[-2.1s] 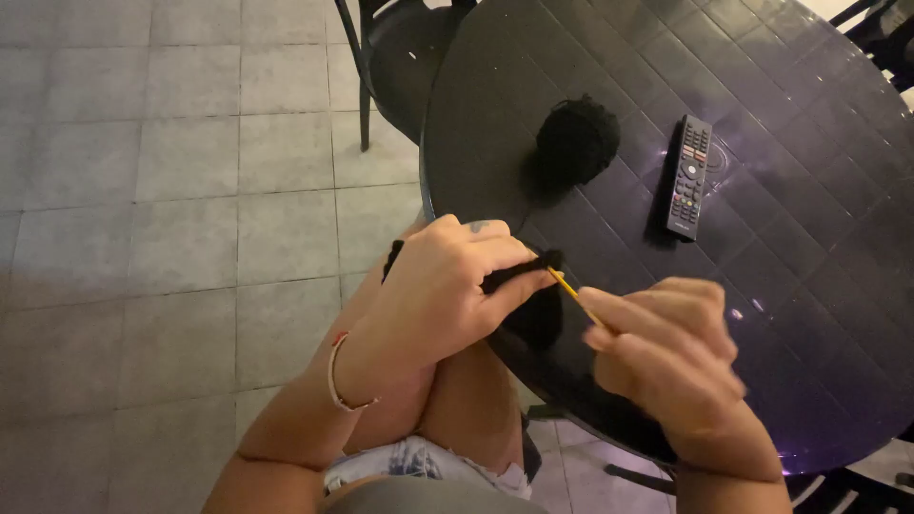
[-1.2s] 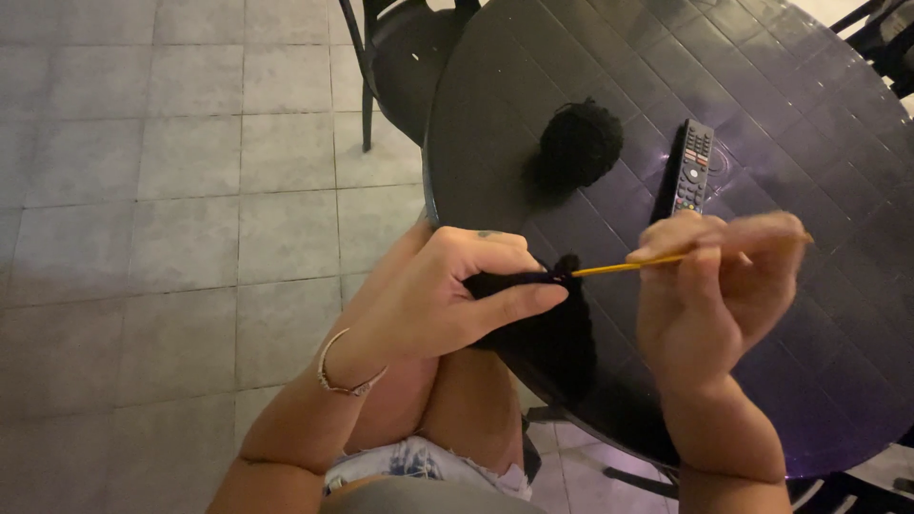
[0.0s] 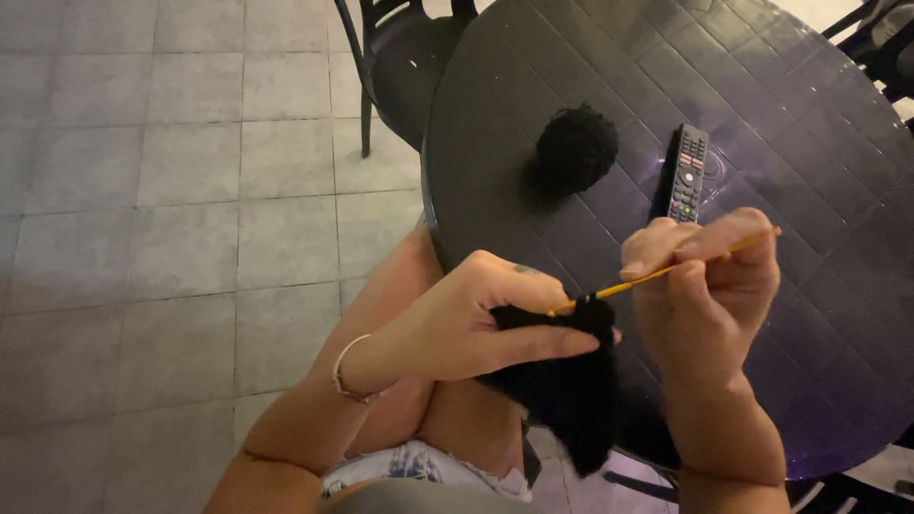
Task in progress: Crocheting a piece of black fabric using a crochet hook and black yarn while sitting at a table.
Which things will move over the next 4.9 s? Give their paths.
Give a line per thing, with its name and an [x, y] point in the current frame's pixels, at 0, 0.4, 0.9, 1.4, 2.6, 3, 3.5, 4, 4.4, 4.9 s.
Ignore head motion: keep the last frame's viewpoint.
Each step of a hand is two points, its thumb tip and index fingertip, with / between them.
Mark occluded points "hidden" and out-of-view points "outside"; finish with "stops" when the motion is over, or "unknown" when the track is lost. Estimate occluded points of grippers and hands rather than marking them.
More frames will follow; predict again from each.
yellow crochet hook: [665, 270] [647, 264] [641, 252] [653, 326] [643, 253] [570, 295] [645, 282] [636, 277] [592, 269] [629, 240]
black crocheted fabric: [560, 383] [499, 417] [540, 351] [537, 319] [563, 299] [566, 269] [548, 352] [471, 417] [519, 370] [550, 321]
left hand: [588, 354]/[608, 339] [552, 395]/[572, 403] [568, 326]/[547, 333] [560, 298]/[554, 294] [550, 282]/[534, 287] [558, 259]/[561, 230] [558, 324]/[523, 329] [520, 385]/[466, 372] [552, 340]/[495, 339] [550, 267]/[524, 284]
right hand: [685, 262]/[689, 259] [665, 239]/[660, 246] [658, 240]/[656, 242] [645, 329]/[666, 328] [668, 245]/[676, 248] [576, 308]/[595, 329] [668, 287]/[678, 274] [656, 265]/[657, 261] [607, 250]/[621, 256] [624, 240]/[636, 250]

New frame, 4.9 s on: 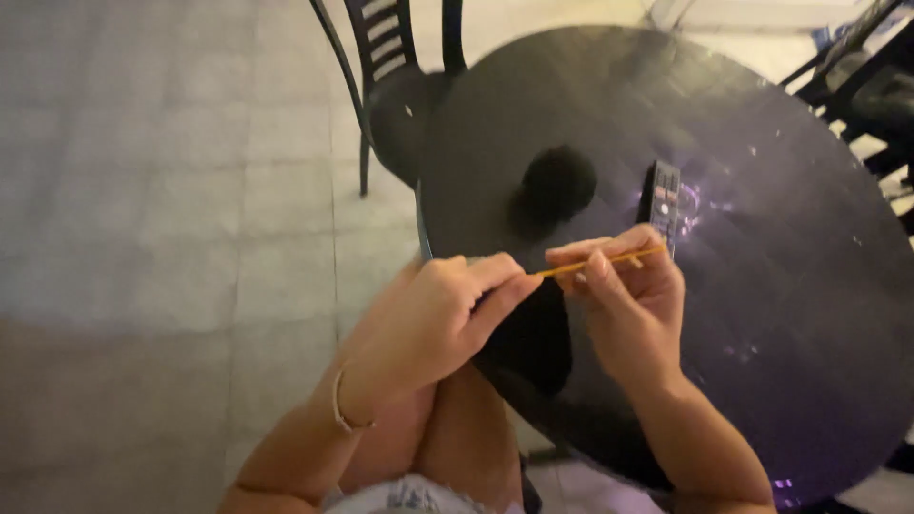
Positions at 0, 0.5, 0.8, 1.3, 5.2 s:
yellow crochet hook: [598, 261] [549, 181] [544, 174] [617, 278] [838, 302]
black crocheted fabric: [531, 336] [500, 307] [503, 310] [540, 362] [784, 342]
ball of black yarn: [558, 183] [558, 183] [558, 183] [558, 183] [554, 147]
left hand: [528, 286]/[508, 303] [486, 229]/[478, 242] [478, 227]/[479, 246] [549, 307]/[515, 314] [533, 189]/[560, 185]
right hand: [594, 261]/[606, 271] [511, 375]/[508, 323] [544, 387]/[523, 312] [574, 289]/[549, 283] [813, 315]/[799, 301]

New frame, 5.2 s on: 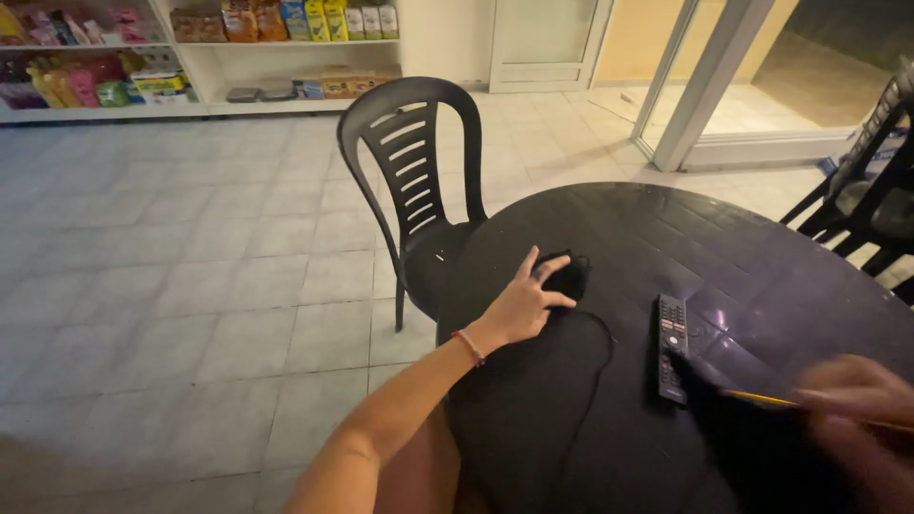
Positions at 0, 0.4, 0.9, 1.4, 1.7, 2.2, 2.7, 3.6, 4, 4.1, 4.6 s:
yellow crochet hook: [800, 407] [630, 399] [710, 409] [815, 440] [867, 415] [865, 433] [681, 406] [669, 423] [662, 391] stops
black crocheted fabric: [764, 445] [592, 469] [647, 468] [699, 496] [814, 459] [788, 475] [663, 478] [645, 491] [634, 449] [634, 441] [634, 470]
ball of black yarn: [563, 277] [582, 284] stops
left hand: [548, 312]/[571, 308] [552, 473]/[597, 402] [493, 442]/[496, 449] outside [549, 422]/[542, 435] [512, 173]/[503, 178] [558, 456]/[572, 441] [552, 396]/[549, 411] [552, 377]/[563, 389] [561, 402]/[577, 414] [596, 474]/[596, 467]
right hand: [783, 420]/[767, 406] [596, 420]/[586, 418] [674, 429]/[661, 428] [778, 456]/[752, 450] [875, 423]/[851, 406] [816, 439]/[793, 424] [652, 436]/[646, 438] [640, 447]/[628, 448] [625, 411]/[613, 411] [623, 408]/[613, 408] [623, 406]/[611, 403]

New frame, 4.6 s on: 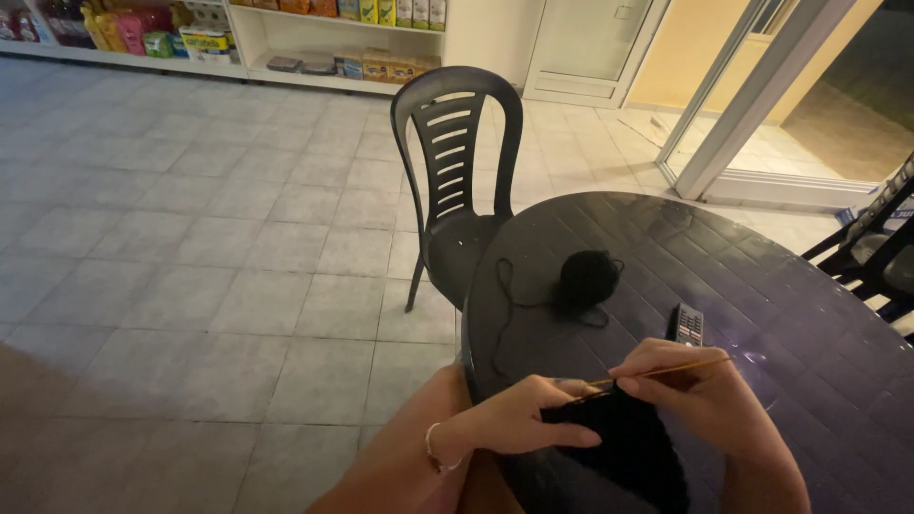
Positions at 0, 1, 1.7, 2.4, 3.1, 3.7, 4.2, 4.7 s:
yellow crochet hook: [660, 371] [686, 363] [652, 341] [662, 344] [704, 372] [626, 390] [704, 378] [634, 411]
black crocheted fabric: [628, 443] [617, 433] [621, 400] [613, 413] [589, 443] [599, 437] [591, 435] [595, 402]
left hand: [593, 442]/[592, 438] [593, 379]/[591, 392] [557, 311]/[558, 330] [607, 378]/[614, 380] [603, 401]/[615, 385] [603, 399]/[605, 375] [597, 396]/[600, 378] [596, 362]/[572, 372]
right hand: [623, 383]/[612, 380] [636, 358]/[652, 358] [622, 349]/[630, 348] [622, 350]/[636, 350] [672, 374]/[710, 367] [610, 392]/[639, 411] [681, 373]/[718, 373] [623, 414]/[645, 439]

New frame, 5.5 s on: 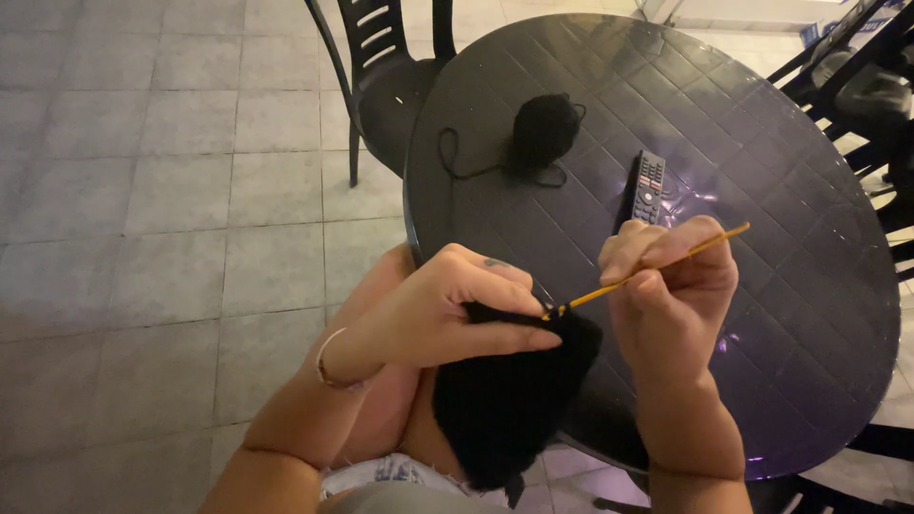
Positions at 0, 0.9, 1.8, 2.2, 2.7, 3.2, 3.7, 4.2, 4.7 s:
yellow crochet hook: [646, 271] [599, 263] [626, 332] [597, 349] [619, 353] [665, 308] [567, 278] [642, 287] [674, 290]
black crocheted fabric: [511, 388] [489, 370] [513, 357] [523, 339] [532, 332] [539, 324] [544, 322] [548, 345] [535, 357]
left hand: [551, 348]/[548, 340] [539, 327]/[527, 323] [543, 308]/[544, 302] [544, 291]/[526, 294] [547, 288]/[531, 286] [549, 289]/[540, 272] [551, 281]/[539, 270] [552, 295]/[527, 304] [542, 303]/[538, 306]
right hand: [638, 272]/[651, 269] [598, 257]/[611, 264] [618, 327]/[644, 349] [581, 331]/[589, 353] [590, 332]/[611, 348] [633, 291]/[671, 305] [563, 297]/[578, 313] [621, 289]/[648, 295] [650, 288]/[672, 288]

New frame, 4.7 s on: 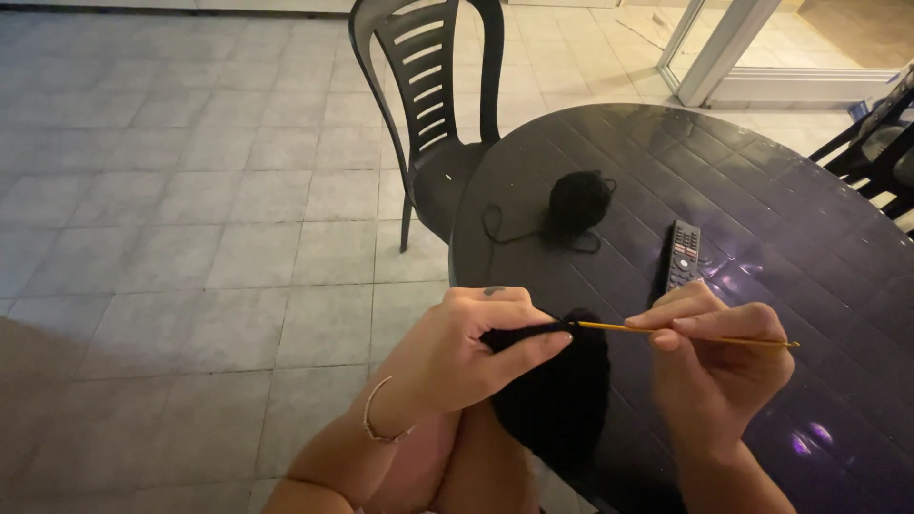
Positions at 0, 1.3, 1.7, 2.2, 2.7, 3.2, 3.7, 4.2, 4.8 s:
yellow crochet hook: [681, 336] [650, 362] [664, 359] [660, 344] [630, 303] [605, 303] [652, 320] [591, 369] [621, 334]
black crocheted fabric: [557, 391] [571, 402] [576, 418] [560, 433] [493, 402] [498, 399] [517, 388] [546, 369] [575, 382]
left hand: [562, 342]/[560, 347] [583, 355]/[597, 318] [583, 365]/[600, 324] [586, 386]/[551, 385] [541, 374]/[551, 369] [540, 361]/[551, 358] [550, 339]/[553, 336] [560, 325]/[554, 313] [575, 342]/[586, 321]
right hand: [659, 333]/[680, 335] [624, 356]/[648, 365] [644, 366]/[670, 366] [653, 349]/[667, 343] [625, 304]/[630, 302] [616, 293]/[613, 295] [633, 318]/[652, 317] [584, 368]/[597, 378] [613, 340]/[641, 349]

